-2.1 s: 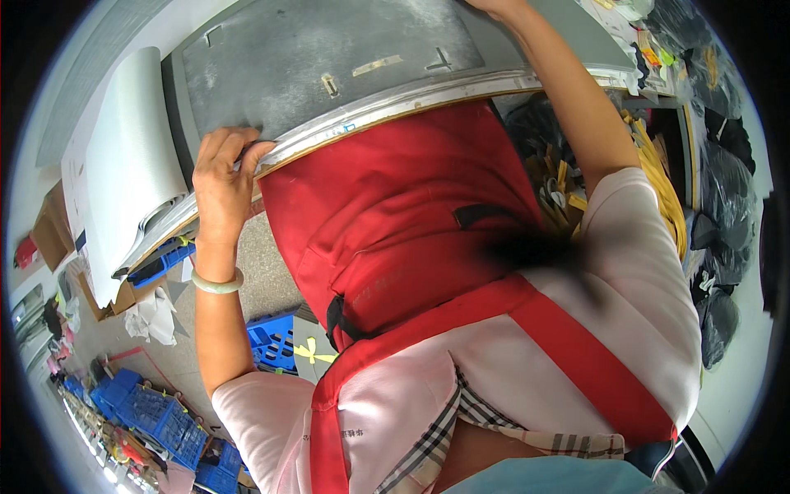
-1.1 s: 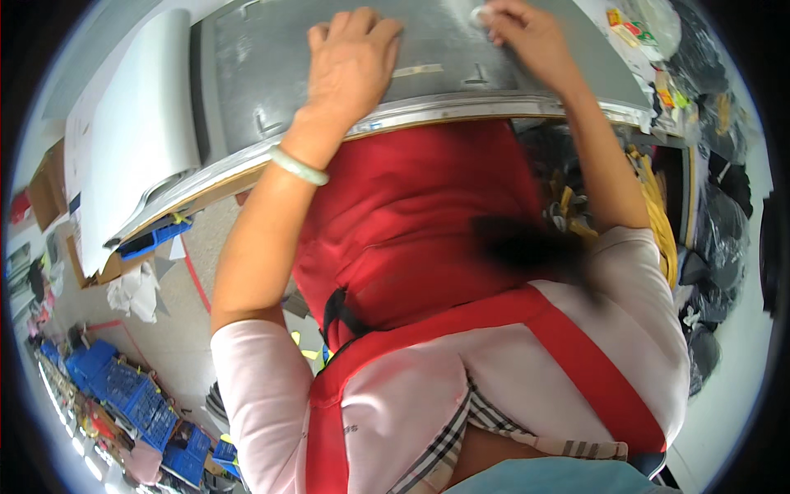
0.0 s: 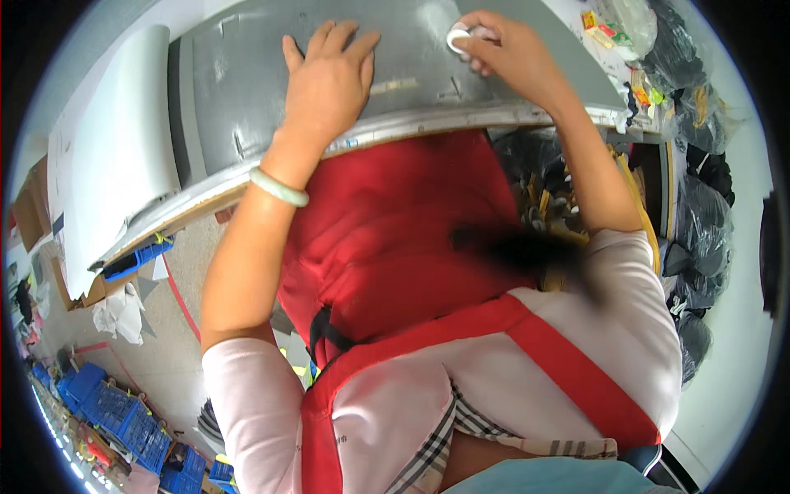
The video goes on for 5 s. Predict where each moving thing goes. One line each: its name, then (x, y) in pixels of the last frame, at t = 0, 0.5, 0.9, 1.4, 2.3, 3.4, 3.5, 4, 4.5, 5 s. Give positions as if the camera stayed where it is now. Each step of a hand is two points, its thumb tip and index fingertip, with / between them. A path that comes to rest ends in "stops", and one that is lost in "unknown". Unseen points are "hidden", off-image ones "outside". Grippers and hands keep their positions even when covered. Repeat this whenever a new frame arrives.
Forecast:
gray slotted template: (346, 62) (346, 62) (346, 62) (346, 62) (346, 62) (346, 62) (346, 62) (346, 62) (348, 41) outside
white tailor's chalk: (458, 41) outside outside outside hidden (247, 129) (249, 135) outside outside outside
left hand: (369, 56)/(374, 34) (371, 63)/(376, 41) (366, 66)/(370, 44) (375, 60)/(380, 39) (383, 66)/(385, 37) (386, 57)/(377, 32) (386, 58)/(377, 33) (391, 53)/(385, 35) (383, 59)/(386, 38) (391, 110)/(384, 89)
right hand: (455, 44)/(460, 44) outside outside outside (238, 7)/(241, 9) (244, 129)/(248, 117) (252, 133)/(258, 118) outside outside outside

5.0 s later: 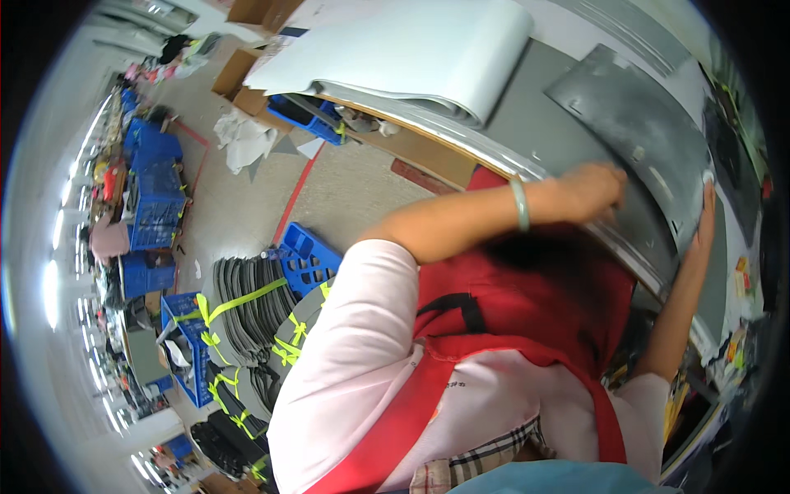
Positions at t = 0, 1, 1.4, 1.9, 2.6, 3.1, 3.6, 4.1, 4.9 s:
gray slotted template: (642, 133) (623, 157) (620, 161) stops
left hand: (609, 221)/(615, 206) (590, 202)/(596, 193) (585, 196)/(590, 189) (583, 195)/(588, 188) (584, 194)/(583, 188) (590, 199)/(591, 192) stops

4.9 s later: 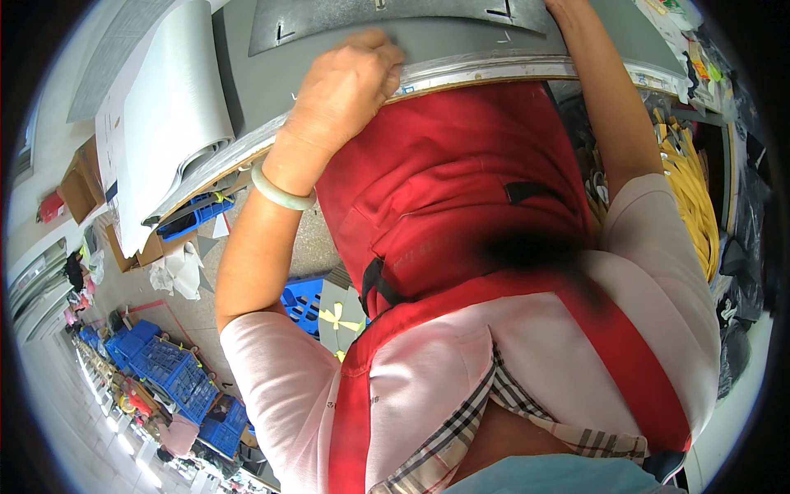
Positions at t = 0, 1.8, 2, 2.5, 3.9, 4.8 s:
gray slotted template: (397, 5) outside outside outside (384, 23) (385, 21)
gray fabric sheet with white backing: (438, 40) (227, 23) (166, 111) (188, 113) (171, 105) (171, 105)
left hand: (394, 70)/(394, 59) (142, 56)/(140, 64) (80, 206)/(80, 204) (138, 209)/(141, 210) (331, 96)/(318, 81) (325, 99)/(316, 84)

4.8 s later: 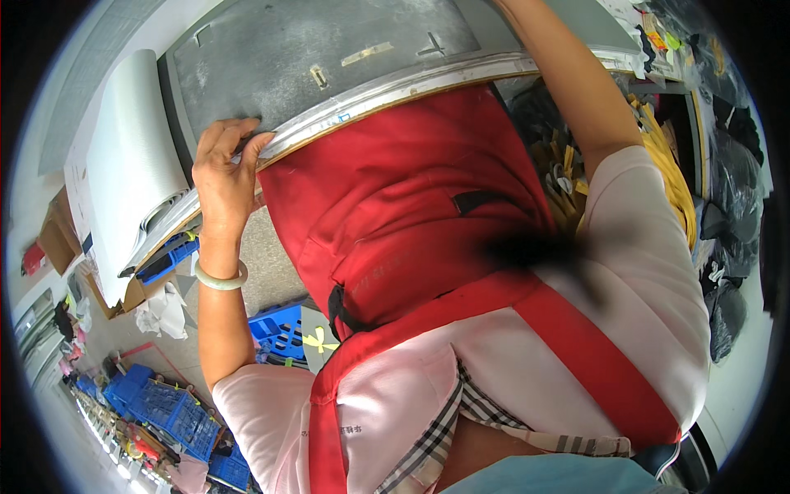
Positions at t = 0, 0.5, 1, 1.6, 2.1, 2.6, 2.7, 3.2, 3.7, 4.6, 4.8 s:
white tailor's chalk: hidden hidden hidden (432, 45) (453, 41) outside outside outside (239, 0) (219, 26) (221, 39)
left hand: (265, 138)/(255, 125) (273, 126)/(258, 115) (350, 26)/(344, 28) (349, 24)/(346, 6) (349, 21)/(347, 2) (355, 33)/(355, 11) (355, 32)/(355, 10) (359, 27)/(358, 5) (360, 34)/(357, 9) (367, 25)/(355, 12) (367, 26)/(353, 11)
right hand: outside outside outside (435, 45)/(437, 38) (448, 35)/(451, 29) outside outside outside outside (214, 20)/(218, 20) (218, 33)/(226, 34)

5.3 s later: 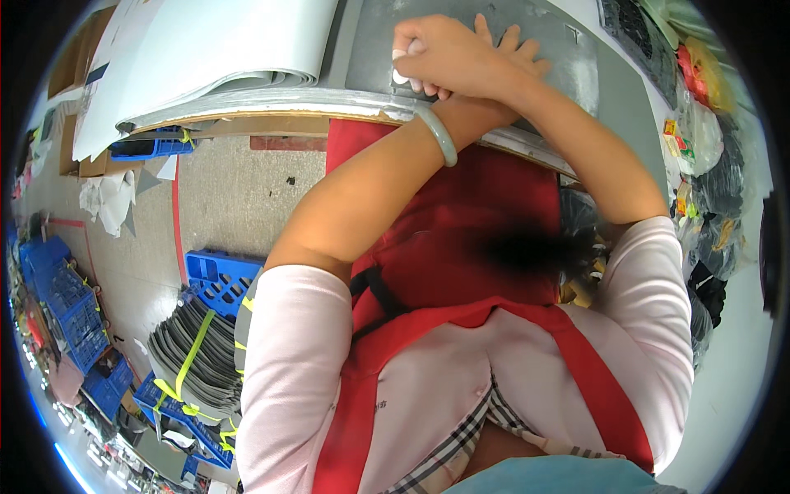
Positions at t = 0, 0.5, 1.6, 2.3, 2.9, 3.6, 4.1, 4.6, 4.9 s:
gray slotted template: (481, 47) (481, 47) (481, 47) (481, 47) (512, 41) (546, 54) (532, 35) (588, 80) (566, 62)
white tailor's chalk: (399, 64) (392, 78) hidden (590, 58) hidden hidden (635, 96) (658, 150) (647, 124)
gray fabric sheet with white backing: (620, 105) (620, 105) (620, 105) (620, 105) (620, 105) (620, 105) (436, 86) outside (222, 26)
left hand: (539, 92)/(540, 65) (534, 92)/(540, 61) (520, 71)/(528, 54) (520, 70)/(526, 51) (536, 150)/(551, 142) (528, 123)/(551, 120) (601, 77)/(612, 67) unknown

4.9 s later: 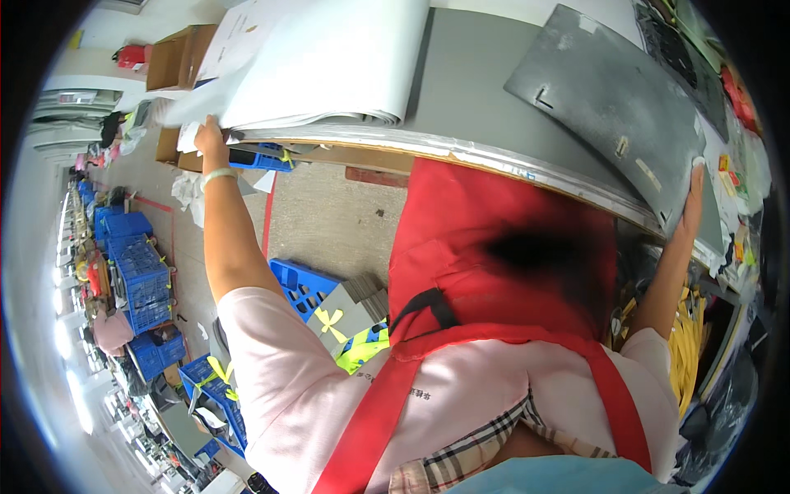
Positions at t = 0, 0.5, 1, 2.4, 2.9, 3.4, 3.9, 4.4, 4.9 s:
gray slotted template: (617, 105) (569, 107) (545, 113) (532, 111) stops
white tailor's chalk: (699, 162) (660, 110) hidden hidden hidden hidden (611, 173) (618, 173) (619, 76)
gray fabric sheet with white backing: (321, 64) (366, 55) stops
left hand: (207, 111)/(214, 114) (339, 53)/(336, 44) (475, 147)/(470, 127) (455, 142)/(453, 131) (475, 139)/(472, 125) (577, 135)/(577, 125) (574, 131)/(579, 115) (575, 128)/(580, 112) (574, 138)/(580, 117)
right hand: (697, 164)/(688, 151) (666, 117)/(657, 109) (634, 100)/(637, 111) (622, 96)/(625, 105) (619, 96)/(625, 102) (638, 112)/(638, 116) (615, 176)/(616, 170) (623, 172)/(624, 168) (621, 77)/(624, 83)

